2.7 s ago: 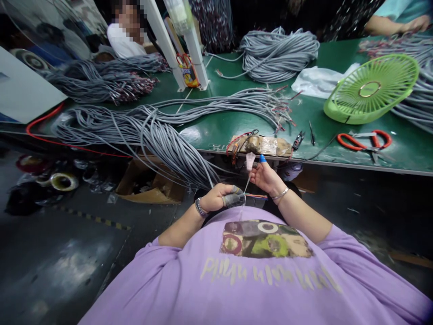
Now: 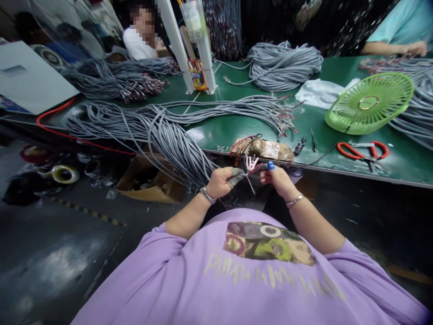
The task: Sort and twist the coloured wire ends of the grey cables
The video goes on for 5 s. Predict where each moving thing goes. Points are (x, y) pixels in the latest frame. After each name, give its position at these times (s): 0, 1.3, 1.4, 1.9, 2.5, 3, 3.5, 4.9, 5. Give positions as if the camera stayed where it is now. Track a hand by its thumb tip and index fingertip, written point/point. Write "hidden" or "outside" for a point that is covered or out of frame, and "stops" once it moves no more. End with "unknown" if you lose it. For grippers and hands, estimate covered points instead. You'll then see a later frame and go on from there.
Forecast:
grey cable with coloured wire ends: (242, 175) (244, 173) (244, 173) (246, 175) (245, 203) (242, 186) (240, 183) (240, 185) (237, 187)
left hand: (242, 178)/(244, 174) (245, 175)/(244, 174) (246, 175)/(244, 174) (247, 179)/(247, 177) (245, 203)/(247, 202) (241, 188)/(241, 187) (237, 186)/(241, 182) (239, 190)/(240, 187) (235, 189)/(237, 188)
right hand: (267, 161)/(262, 172) (256, 151)/(252, 164) (256, 151)/(252, 164) (259, 152)/(252, 164) (260, 157)/(254, 168) (252, 177)/(251, 186) (272, 157)/(270, 168) (265, 155)/(253, 168) (265, 155)/(254, 168)

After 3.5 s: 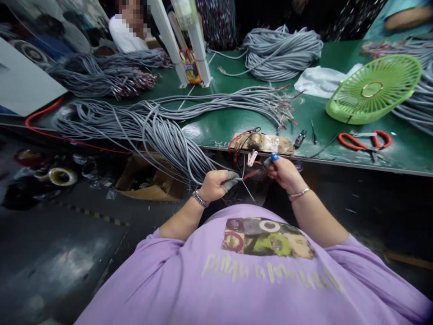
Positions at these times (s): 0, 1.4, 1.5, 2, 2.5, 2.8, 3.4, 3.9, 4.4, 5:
grey cable with coloured wire ends: (239, 180) (239, 182) (236, 184) (225, 173) (223, 143) (226, 109) (251, 116) hidden hidden hidden
grey cable with coloured wire ends: hidden hidden hidden hidden hidden hidden hidden (255, 161) (234, 183) (234, 181)
left hand: (236, 183)/(240, 179) (238, 187)/(240, 184) (235, 186)/(236, 184) (225, 177)/(228, 177) (225, 145)/(227, 141) (226, 116)/(226, 109) (245, 118)/(242, 119) (252, 170)/(247, 169) (240, 187)/(235, 192) (236, 190)/(234, 188)
right hand: (271, 151)/(270, 163) (264, 150)/(252, 164) (264, 150)/(253, 164) (263, 151)/(256, 166) (292, 134)/(297, 147) (290, 137)/(295, 148) (289, 134)/(294, 144) (292, 134)/(294, 144) (295, 136)/(293, 143) (256, 174)/(251, 180)

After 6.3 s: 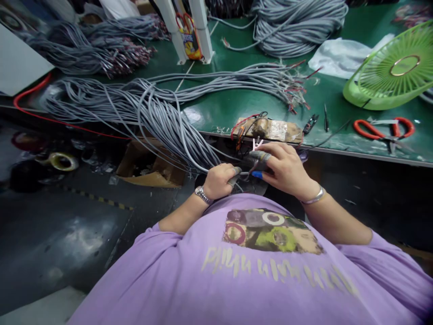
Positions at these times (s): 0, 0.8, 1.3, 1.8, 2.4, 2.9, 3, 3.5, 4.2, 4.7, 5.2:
grey cable with coloured wire ends: (242, 173) (217, 161) (228, 172) (241, 174) (229, 172) stops
left hand: (236, 176)/(240, 173) (205, 155)/(220, 171) (230, 178)/(231, 175) (240, 178)/(241, 175) (234, 182)/(232, 176) (236, 187)/(235, 179) (236, 187)/(235, 179) (236, 184)/(232, 176) (236, 182)/(231, 175) stops
right hand: (258, 170)/(255, 160) (235, 166)/(240, 171) (238, 176)/(239, 173) (251, 169)/(251, 170) (243, 170)/(242, 168) (232, 175)/(237, 168) (233, 175)/(237, 167) (235, 171)/(240, 164) stops

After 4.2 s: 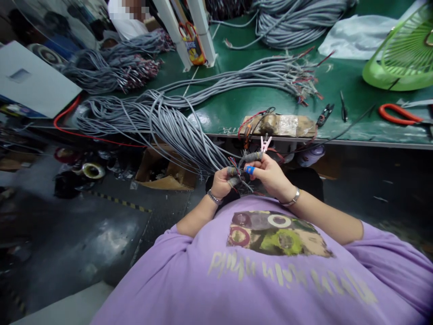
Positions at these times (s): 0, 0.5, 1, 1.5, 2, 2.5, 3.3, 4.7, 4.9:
grey cable with coloured wire ends: (240, 174) (240, 173) (239, 173) (240, 172) (239, 172) (240, 173) (236, 171) (228, 169) (234, 167)
left hand: (245, 183)/(240, 176) (245, 181)/(240, 175) (244, 181)/(242, 175) (244, 180)/(241, 174) (243, 175)/(238, 172) (245, 179)/(241, 174) (242, 173)/(237, 171) (225, 175)/(231, 173) (234, 173)/(235, 170)
right hand: (244, 170)/(248, 161) (241, 171)/(247, 162) (241, 169)/(246, 162) (243, 169)/(247, 162) (249, 172)/(247, 163) (255, 167)/(254, 159) (251, 178)/(244, 172) (246, 169)/(245, 169) (254, 159)/(249, 160)

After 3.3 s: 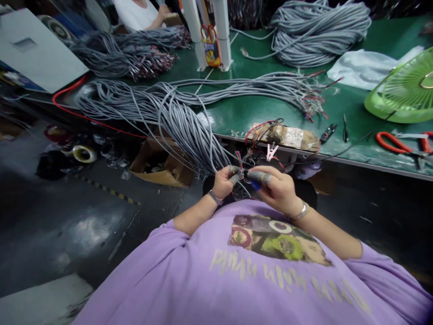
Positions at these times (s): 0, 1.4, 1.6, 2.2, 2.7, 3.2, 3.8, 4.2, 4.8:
grey cable with coloured wire ends: (242, 173) (233, 171) (240, 170) (242, 170) (245, 164) (253, 169) (252, 167) (257, 160) (263, 165)
left hand: (246, 177)/(240, 173) (231, 176)/(236, 175) (239, 175)/(240, 172) (242, 164)/(241, 162) (243, 168)/(245, 164) (249, 173)/(253, 168) (249, 170)/(252, 166) (255, 163)/(257, 159) (262, 167)/(262, 166)
right hand: (256, 182)/(250, 175) (250, 173)/(248, 173) (261, 164)/(255, 165) (242, 187)/(247, 192) (278, 164)/(276, 178) (265, 166)/(269, 172) (287, 174)/(279, 173) (281, 142)/(269, 156) (280, 138)/(270, 155)

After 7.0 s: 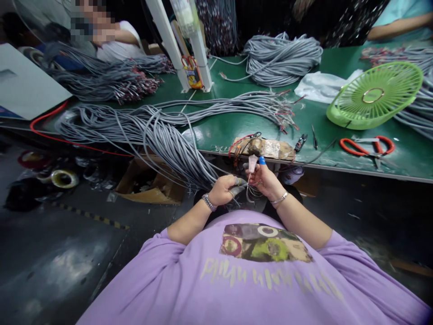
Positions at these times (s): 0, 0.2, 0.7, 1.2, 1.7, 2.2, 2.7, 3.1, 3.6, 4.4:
grey cable with coloured wire ends: (245, 185) (244, 200) (240, 185) (243, 197) (233, 171) (237, 183) (239, 203) (246, 191) (241, 183) (245, 173)
left hand: (244, 188)/(246, 186) (242, 200)/(244, 197) (238, 188)/(240, 184) (244, 200)/(238, 207) (230, 174)/(231, 169) (234, 188)/(238, 184) (239, 208)/(233, 211) (237, 195)/(239, 196) (234, 187)/(239, 181) (241, 176)/(242, 172)
right hand: (260, 154)/(250, 167) (256, 165)/(251, 174) (244, 190)/(244, 184) (255, 200)/(254, 203) (268, 172)/(269, 183) (240, 183)/(249, 188) (245, 203)/(250, 207) (247, 189)/(252, 194) (269, 159)/(264, 172) (257, 154)/(255, 166)

